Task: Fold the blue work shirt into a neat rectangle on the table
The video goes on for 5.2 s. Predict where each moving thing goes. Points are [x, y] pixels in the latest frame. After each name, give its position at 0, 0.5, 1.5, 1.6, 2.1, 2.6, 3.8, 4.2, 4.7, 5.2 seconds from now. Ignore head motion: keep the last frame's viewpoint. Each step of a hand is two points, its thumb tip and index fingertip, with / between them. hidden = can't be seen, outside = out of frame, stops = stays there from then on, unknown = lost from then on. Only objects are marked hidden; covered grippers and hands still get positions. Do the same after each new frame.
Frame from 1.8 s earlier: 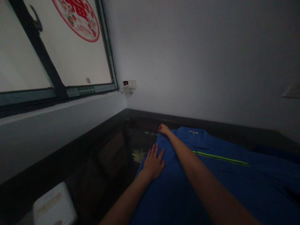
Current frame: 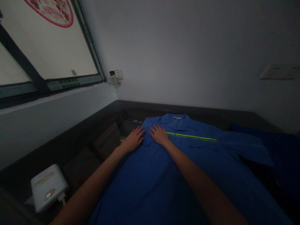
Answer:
blue work shirt with neon stripe: [180, 166] [179, 162] [183, 184] [183, 183] [184, 181] [184, 181] [172, 158] [172, 157] [175, 158] [175, 157]
left hand: [142, 138]/[144, 131] [143, 141]/[143, 133] [90, 215]/[90, 206] [89, 216]/[90, 206] outside/[122, 204] [111, 224]/[120, 197] [231, 143]/[231, 138] [237, 145]/[235, 139] [237, 150]/[235, 145] [236, 145]/[239, 144]

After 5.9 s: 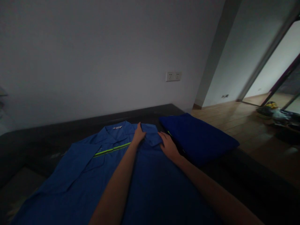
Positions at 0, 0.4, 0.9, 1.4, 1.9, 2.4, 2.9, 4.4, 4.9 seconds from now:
blue work shirt with neon stripe: [115, 176] [114, 176] [116, 177] [116, 174] [115, 175] [114, 171] [115, 172] [114, 191] [108, 194]
left hand: [145, 132]/[141, 122] [143, 133]/[144, 126] [157, 126]/[154, 124] [153, 121]/[151, 123] [151, 122]/[151, 122] [152, 123]/[151, 122] [153, 123]/[153, 122] [162, 143]/[164, 139] [164, 150]/[165, 139]
right hand: [162, 143]/[157, 133] [164, 141]/[161, 138] [164, 142]/[161, 140] [163, 142]/[160, 142] [162, 143]/[156, 143] [160, 145]/[158, 146] [159, 146]/[157, 146] [180, 170]/[175, 163] outside

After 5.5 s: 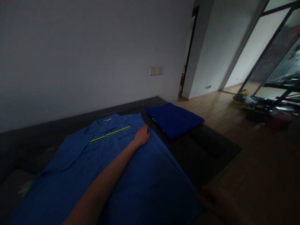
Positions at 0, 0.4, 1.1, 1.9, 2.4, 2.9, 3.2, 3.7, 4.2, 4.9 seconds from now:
blue work shirt with neon stripe: [107, 167] [108, 166] [110, 169] [112, 177] [112, 177] [110, 184] [107, 176] [104, 172] [110, 170] [124, 163]
left hand: [149, 133]/[148, 125] [148, 131]/[149, 124] [154, 133]/[154, 126] [59, 173]/[64, 168] unknown
right hand: [193, 194]/[203, 204] [194, 194]/[203, 210] [198, 195]/[206, 209] [152, 156]/[154, 158] [147, 165]/[147, 164] [78, 163]/[78, 163] [51, 160]/[50, 158] [46, 159]/[49, 151] [52, 156]/[58, 150] [57, 144]/[62, 139]

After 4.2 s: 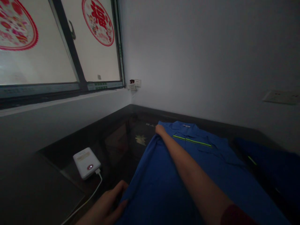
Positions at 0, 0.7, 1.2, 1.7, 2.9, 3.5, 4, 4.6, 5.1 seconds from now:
blue work shirt with neon stripe: [185, 172] [188, 174] [196, 174] [209, 184] [213, 187] [212, 191] [223, 205] [221, 205] [226, 207]
right hand: [154, 130]/[156, 128] [160, 125]/[162, 123] [186, 125]/[184, 123] [223, 140]/[215, 132] [225, 150]/[221, 144] [244, 156]/[239, 149] outside outside unknown

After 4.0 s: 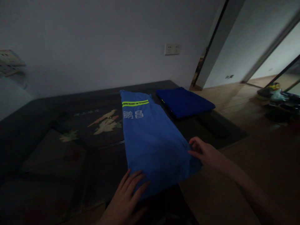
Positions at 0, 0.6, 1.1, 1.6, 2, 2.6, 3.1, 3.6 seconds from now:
left hand: [142, 200]/[149, 183] [138, 195]/[151, 180] [137, 189]/[147, 174] [135, 194]/[149, 180] [140, 199]/[152, 185] [141, 195]/[154, 186] [182, 187]/[192, 173] [188, 186]/[201, 173]
right hand: [188, 149]/[189, 145] [189, 160]/[193, 159] [193, 141]/[202, 144] [193, 154]/[200, 156] [194, 158]/[196, 162] [194, 162]/[200, 164] [173, 123]/[175, 123] [171, 120]/[171, 120]

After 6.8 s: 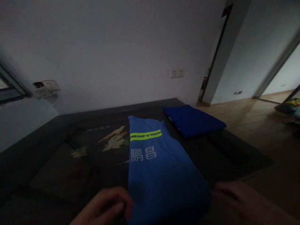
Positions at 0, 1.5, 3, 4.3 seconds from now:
blue work shirt with neon stripe: [159, 169] [154, 149] [155, 151] [152, 148]
left hand: [129, 186]/[134, 191] [162, 116]/[160, 118] [164, 122]/[162, 122] [151, 140]/[153, 135]
right hand: [211, 191]/[212, 200] [172, 140]/[172, 137] [173, 139]/[173, 135] [159, 129]/[158, 127]

